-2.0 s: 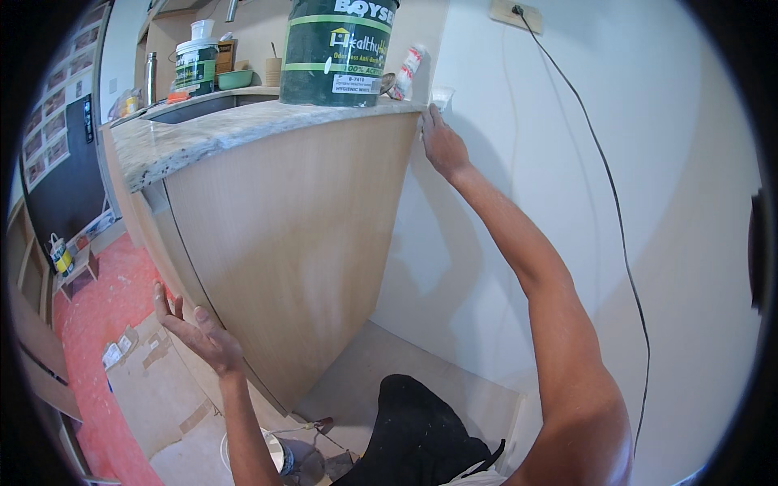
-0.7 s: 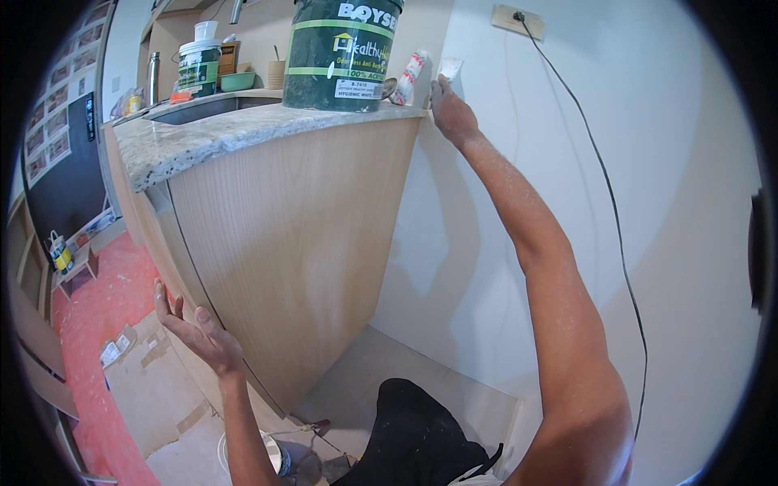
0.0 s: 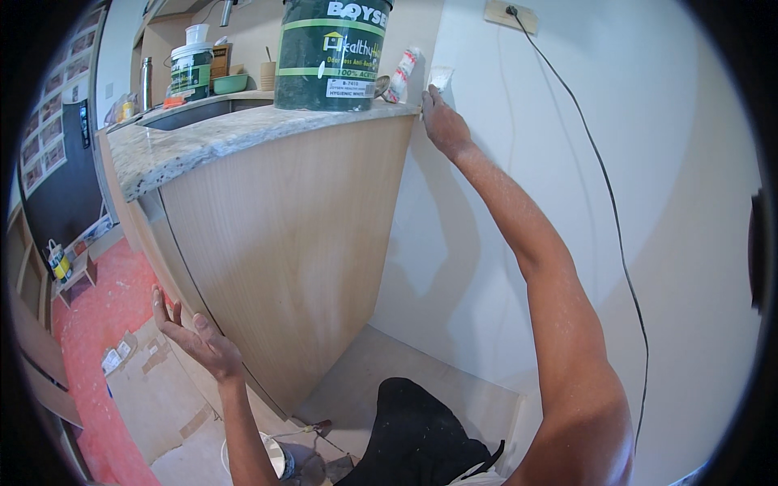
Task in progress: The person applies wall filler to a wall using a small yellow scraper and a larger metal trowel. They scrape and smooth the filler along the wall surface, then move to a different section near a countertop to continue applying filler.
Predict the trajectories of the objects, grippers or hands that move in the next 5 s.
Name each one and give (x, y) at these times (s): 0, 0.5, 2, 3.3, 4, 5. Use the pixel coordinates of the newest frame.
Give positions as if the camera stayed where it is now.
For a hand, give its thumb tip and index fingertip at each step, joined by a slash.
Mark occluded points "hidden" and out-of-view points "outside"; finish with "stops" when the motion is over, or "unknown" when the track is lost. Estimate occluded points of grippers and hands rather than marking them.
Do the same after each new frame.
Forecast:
small paintbrush: (436, 85) (434, 96) (425, 136) (409, 217) (423, 209) (413, 199)
right hand: (429, 109)/(429, 98) (429, 123)/(428, 105) (418, 163)/(420, 144) (409, 235)/(407, 220) (421, 213)/(420, 209) (412, 201)/(412, 197)

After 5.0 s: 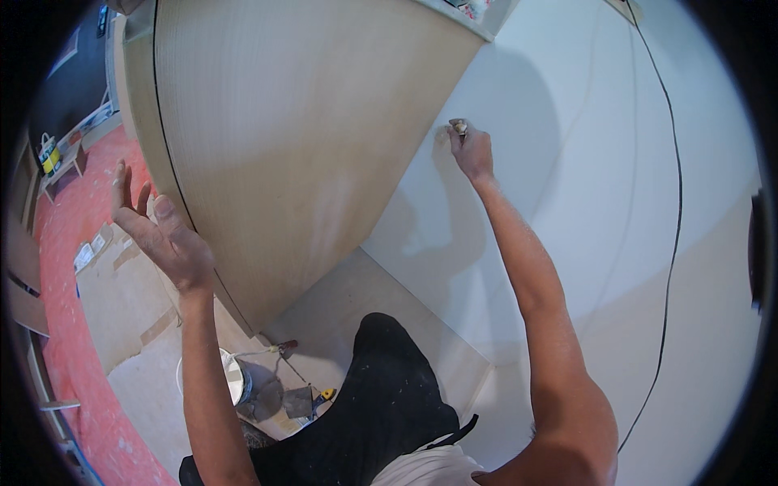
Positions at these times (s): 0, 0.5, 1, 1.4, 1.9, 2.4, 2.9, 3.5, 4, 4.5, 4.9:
small paintbrush: (455, 128) (504, 123) (493, 117) (284, 368) (268, 367) (256, 365) (257, 363) (335, 320) (518, 97) (533, 96) (513, 78)
left hand: (157, 192)/(123, 165) (150, 195)/(123, 167) (164, 179)/(137, 165) (157, 185)/(120, 158) (173, 157)/(150, 132) (149, 180)/(132, 147) (153, 179)/(131, 148) (138, 194)/(118, 171) (148, 202)/(118, 173) (150, 198)/(124, 173) (154, 199)/(121, 173)
right hand: (453, 129)/(453, 125) (507, 119)/(513, 120) (492, 119)/(492, 121) (291, 371)/(287, 364) (223, 379)/(220, 376) (262, 370)/(258, 364) (260, 356)/(264, 359) (356, 308)/(346, 308) (518, 103)/(519, 96) (534, 90)/(537, 97) (521, 77)/(515, 75)

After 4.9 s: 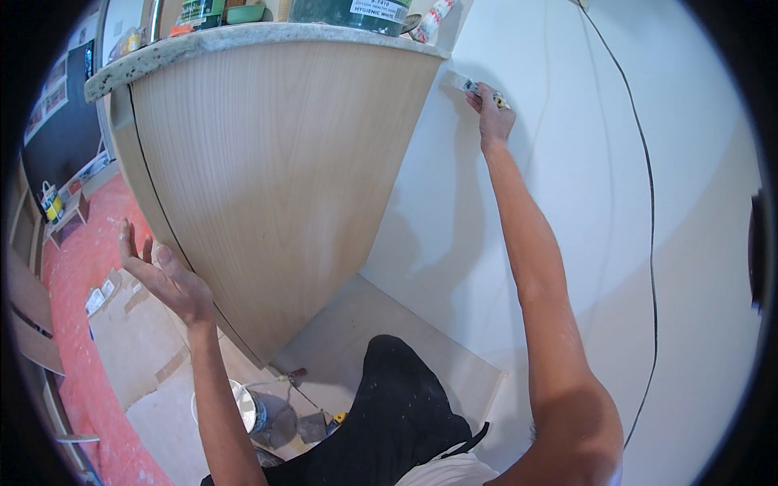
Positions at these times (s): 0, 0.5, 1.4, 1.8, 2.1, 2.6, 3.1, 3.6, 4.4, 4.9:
small paintbrush: (475, 89) (474, 86) (486, 88) (475, 86) (466, 82) (459, 81) (457, 83) (457, 84) (445, 87) (445, 85)
right hand: (482, 86)/(477, 86) (478, 83)/(472, 80) (484, 87)/(487, 83) (477, 85)/(476, 81) (467, 79)/(466, 79) (457, 81)/(459, 78) (453, 82)/(456, 78) (455, 83)/(454, 78) (432, 114)/(433, 100) (431, 110)/(434, 100)

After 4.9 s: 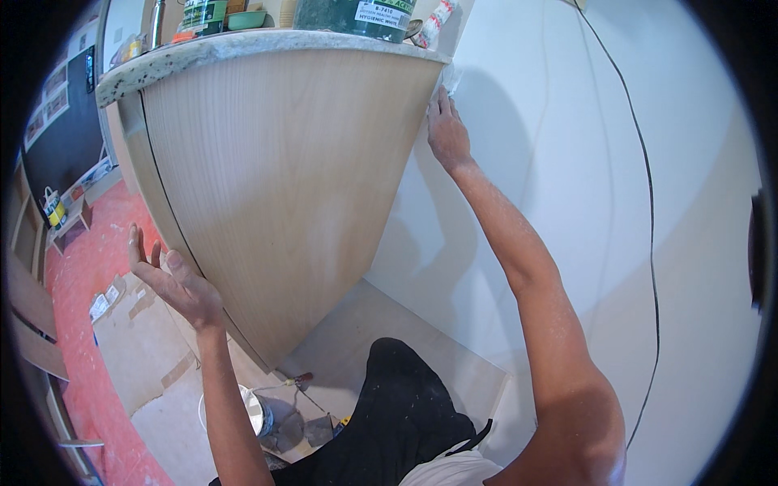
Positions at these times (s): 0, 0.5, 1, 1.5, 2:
small paintbrush: (445, 90) (442, 94) (437, 105) (466, 113) (466, 91)
right hand: (432, 115)/(435, 104) (429, 120)/(432, 110) (425, 133)/(427, 121) (467, 114)/(468, 107) (465, 85)/(460, 86)

